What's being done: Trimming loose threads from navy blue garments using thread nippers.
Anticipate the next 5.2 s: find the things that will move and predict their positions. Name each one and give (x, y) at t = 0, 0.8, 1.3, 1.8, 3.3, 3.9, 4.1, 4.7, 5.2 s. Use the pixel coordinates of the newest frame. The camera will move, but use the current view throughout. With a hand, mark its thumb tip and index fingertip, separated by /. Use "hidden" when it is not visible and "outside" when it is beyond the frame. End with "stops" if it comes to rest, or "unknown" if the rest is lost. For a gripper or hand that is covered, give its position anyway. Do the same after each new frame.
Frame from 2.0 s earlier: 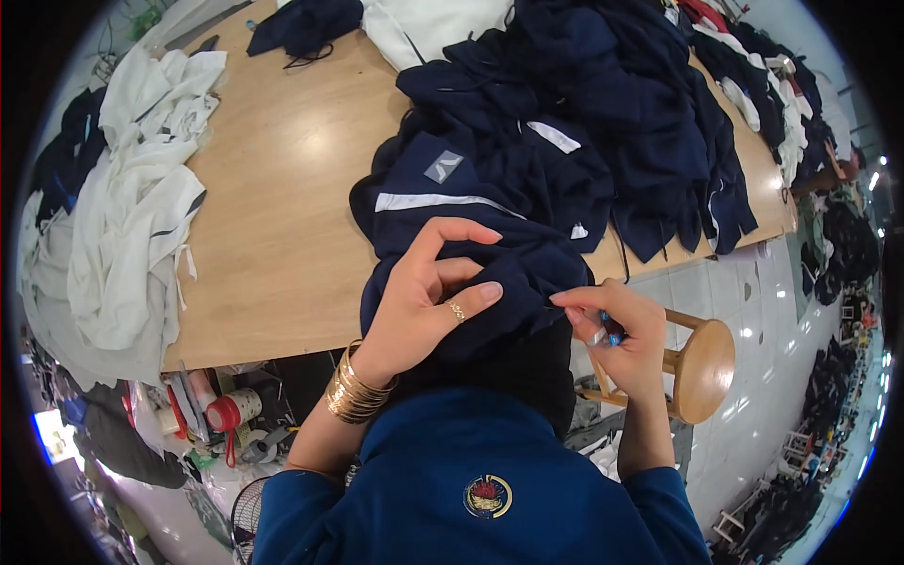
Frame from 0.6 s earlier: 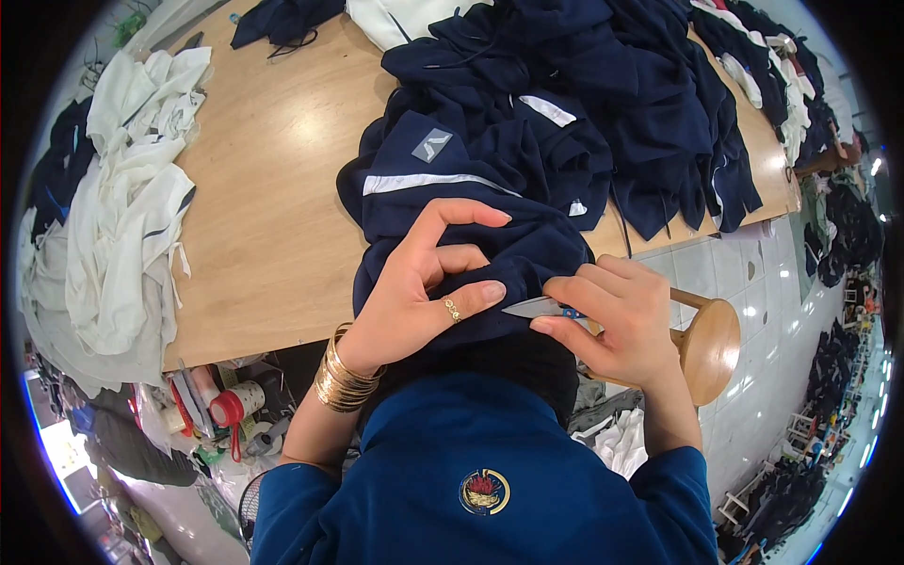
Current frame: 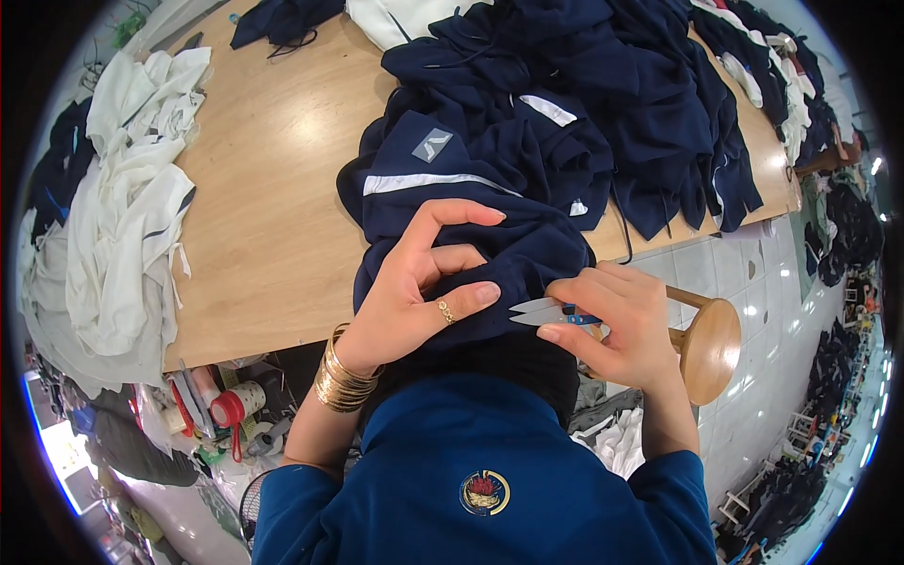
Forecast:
navy blue sweatpants: (469, 226) (467, 228) (468, 229) (469, 229) (477, 237) (491, 216) (494, 217) (489, 222) (479, 226)
blue-handled thread nippers: (559, 312) (556, 319) (563, 307) (555, 310) (671, 211) (645, 215) (644, 217) (611, 234) (572, 325)
left hand: (495, 292)/(486, 216) (497, 293)/(490, 217) (495, 293)/(488, 215) (493, 296)/(489, 215) (344, 275)/(332, 194) (517, 266)/(509, 273) (521, 271)/(514, 276) (521, 283)/(513, 288) (528, 288)/(505, 297)
right hand: (544, 328)/(561, 300) (539, 337)/(559, 303) (546, 324)/(569, 298) (546, 323)/(565, 294) (639, 214)/(629, 206) (610, 224)/(595, 216) (608, 227)/(594, 219) (587, 234)/(589, 217) (551, 320)/(555, 300)

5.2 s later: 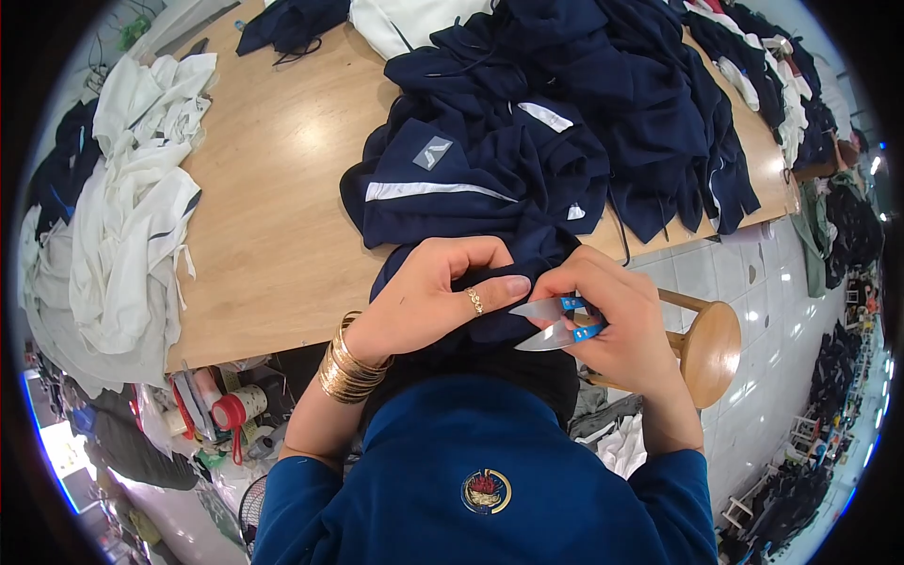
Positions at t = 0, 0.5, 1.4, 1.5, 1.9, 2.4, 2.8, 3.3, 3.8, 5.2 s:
navy blue sweatpants: (477, 226) (476, 226) (475, 225) (475, 225) (477, 224) (477, 223) (512, 230) (494, 224) (485, 224) (494, 225)
blue-handled thread nippers: (568, 321) (603, 291) (580, 299) (575, 302) (570, 311) (568, 310) (567, 302) (559, 309) (559, 299) (537, 298)
right hand: (548, 317)/(551, 296) (557, 304)/(568, 276) (555, 319)/(576, 291) (552, 321)/(576, 295) (547, 328)/(572, 300) (546, 326)/(568, 300) (544, 320)/(559, 298) (544, 324)/(572, 293) (544, 316)/(571, 287) (513, 308)/(536, 290)

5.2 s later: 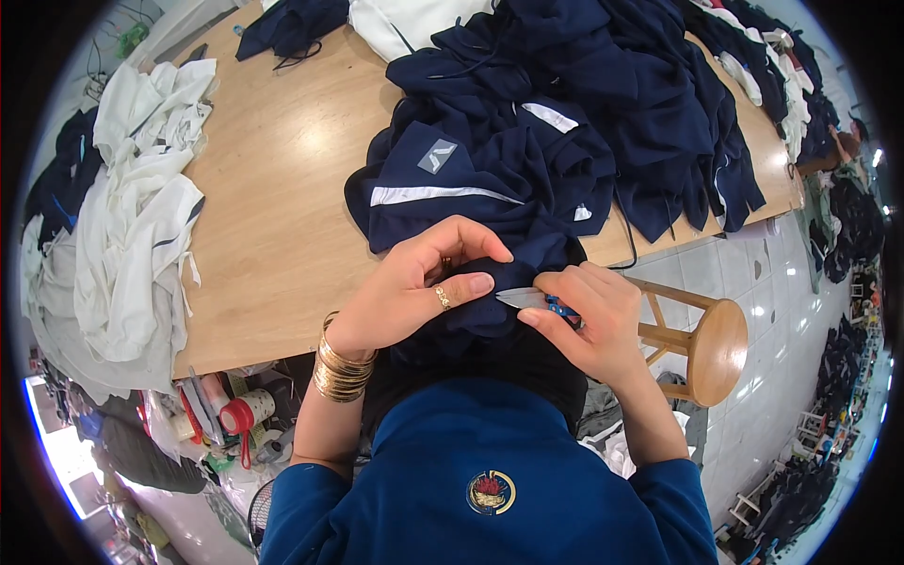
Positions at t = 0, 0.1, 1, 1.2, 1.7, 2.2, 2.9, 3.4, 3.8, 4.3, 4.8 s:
navy blue sweatpants: (501, 230) (505, 230) (484, 258) (447, 244) (456, 248) (457, 247) (487, 227) (343, 249) (324, 269) (351, 270) (371, 257)
blue-handled thread nippers: (545, 302) (544, 302) (551, 269) (586, 223) (689, 192) (685, 195) (573, 160) (703, 123) (449, 184) (629, 129) (633, 128)
left hand: (491, 281)/(499, 255) (492, 280)/(502, 250) (456, 263)/(471, 228) (325, 214)/(323, 183) (266, 236)/(259, 208) (270, 239)/(263, 208) (471, 233)/(465, 190) (181, 221)/(205, 170) (145, 306)/(153, 264) (171, 312)/(184, 286) (185, 294)/(200, 266)
right hand: (522, 313)/(544, 295) (521, 313)/(545, 294) (523, 292)/(547, 237) (572, 235)/(581, 196) (649, 218)/(640, 191) (647, 223)/(636, 195) (535, 219)/(520, 204) (657, 141)/(641, 130) (448, 201)/(443, 164) (599, 196)/(575, 165) (614, 185)/(597, 168)

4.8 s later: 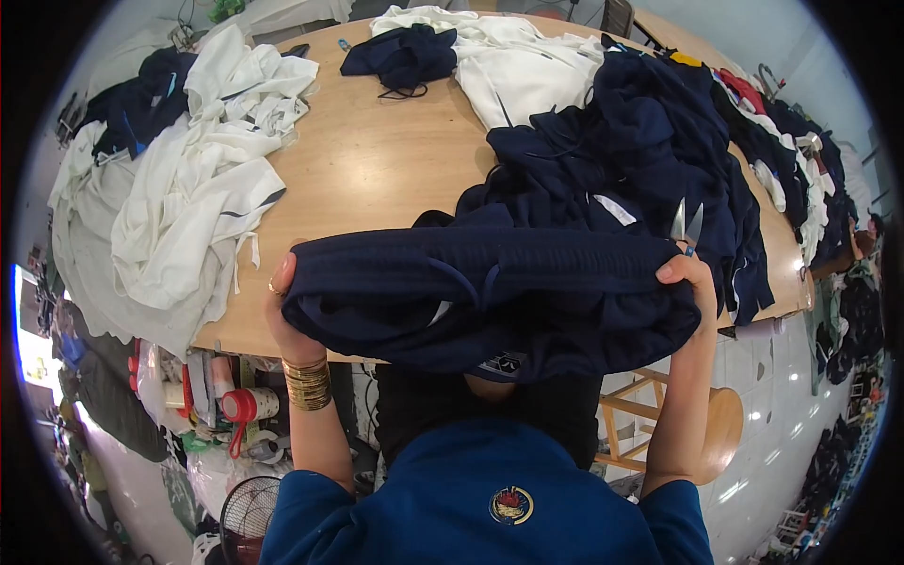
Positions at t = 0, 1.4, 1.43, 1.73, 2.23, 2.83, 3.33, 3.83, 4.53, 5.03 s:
navy blue sweatpants: (492, 285) (510, 289) (511, 290) (520, 286) (528, 284) (493, 276) (518, 290) (528, 296) (522, 298) (512, 292)
blue-handled thread nippers: (686, 233) (668, 261) (667, 261) (662, 261) (592, 269) (596, 259) (655, 265) (652, 286) (647, 300) (657, 281)
left hand: (277, 263)/(304, 244) (294, 260)/(316, 247) (297, 260)/(318, 247) (361, 272)/(363, 276) (507, 323)/(510, 280) (434, 255)/(442, 246) (413, 243)/(416, 259) (391, 234)/(393, 249) (377, 232)/(382, 245) (378, 241)/(383, 251)
right hand: (667, 272)/(657, 258) (641, 297)/(634, 267) (639, 299)/(633, 269) (625, 295)/(627, 278) (556, 313)/(557, 294) (573, 296)/(579, 289) (621, 298)/(629, 278) (620, 341)/(632, 314) (620, 351)/(630, 325) (628, 324)/(640, 301)

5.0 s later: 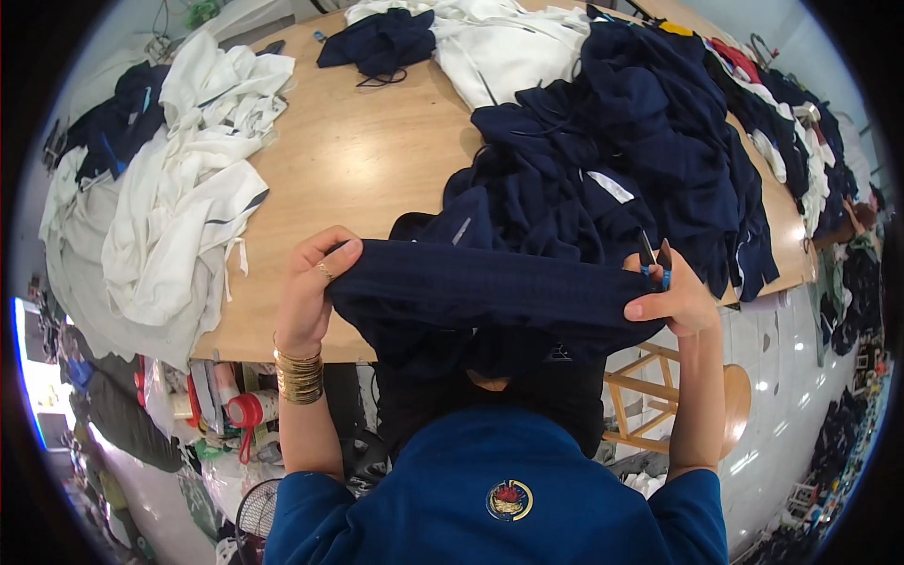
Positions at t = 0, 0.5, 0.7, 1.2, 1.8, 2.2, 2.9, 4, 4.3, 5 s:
navy blue sweatpants: (497, 285) (494, 280) (501, 279) (497, 280) (496, 273) (494, 274) (494, 273) (495, 273) (507, 271) (531, 253)
blue-handled thread nippers: (655, 263) (659, 246) (652, 223) (631, 255) (553, 334) (550, 335) (549, 334) (584, 304) (595, 296) (614, 308)
left hand: (352, 243)/(359, 252) (393, 271)/(404, 274) (461, 336)/(465, 310) (484, 326)/(491, 314) (489, 322)/(496, 309) (490, 330)/(491, 308) (493, 335)/(487, 310) (492, 277)/(489, 268) (517, 296)/(533, 290) (558, 304)/(559, 279)
right hand: (626, 311)/(638, 284) (631, 287)/(649, 270) (616, 269)/(630, 255) (587, 264)/(600, 244) (534, 352)/(557, 323) (532, 355)/(555, 325) (535, 355)/(560, 322) (528, 314)/(536, 302) (551, 304)/(558, 296) (580, 313)/(579, 292)

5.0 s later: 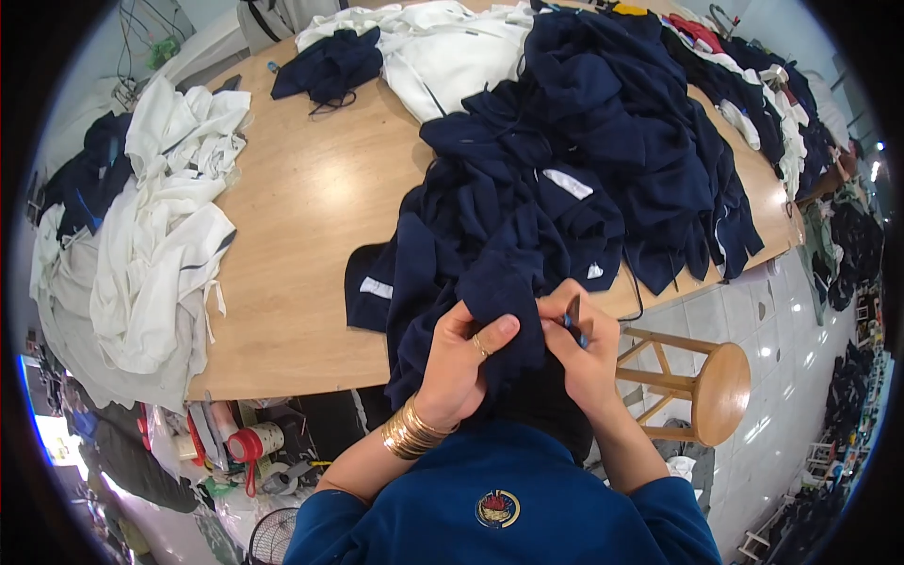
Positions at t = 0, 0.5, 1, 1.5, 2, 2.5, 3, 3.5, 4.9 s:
navy blue sweatpants: (480, 275) (485, 287) (485, 278) (513, 281) (511, 281) (509, 277) (507, 277) (512, 269) (425, 339)
blue-handled thread nippers: (573, 322) (607, 283) (584, 268) (585, 340) (603, 348) (587, 347) (578, 346) (590, 331) (521, 273)
left hand: (513, 324)/(514, 297) (497, 286)/(490, 256) (532, 315)/(527, 285) (529, 324)/(521, 300) (538, 338)/(539, 310) (536, 343)/(542, 318) (535, 345)/(541, 319) (541, 341)/(542, 316) (437, 308)/(432, 297)
right hand: (538, 330)/(534, 310) (575, 290)/(573, 280) (556, 300)/(547, 289) (539, 340)/(564, 298) (556, 340)/(564, 314) (571, 364)/(585, 321) (569, 362)/(579, 322) (570, 349)/(581, 315) (478, 336)/(476, 286)

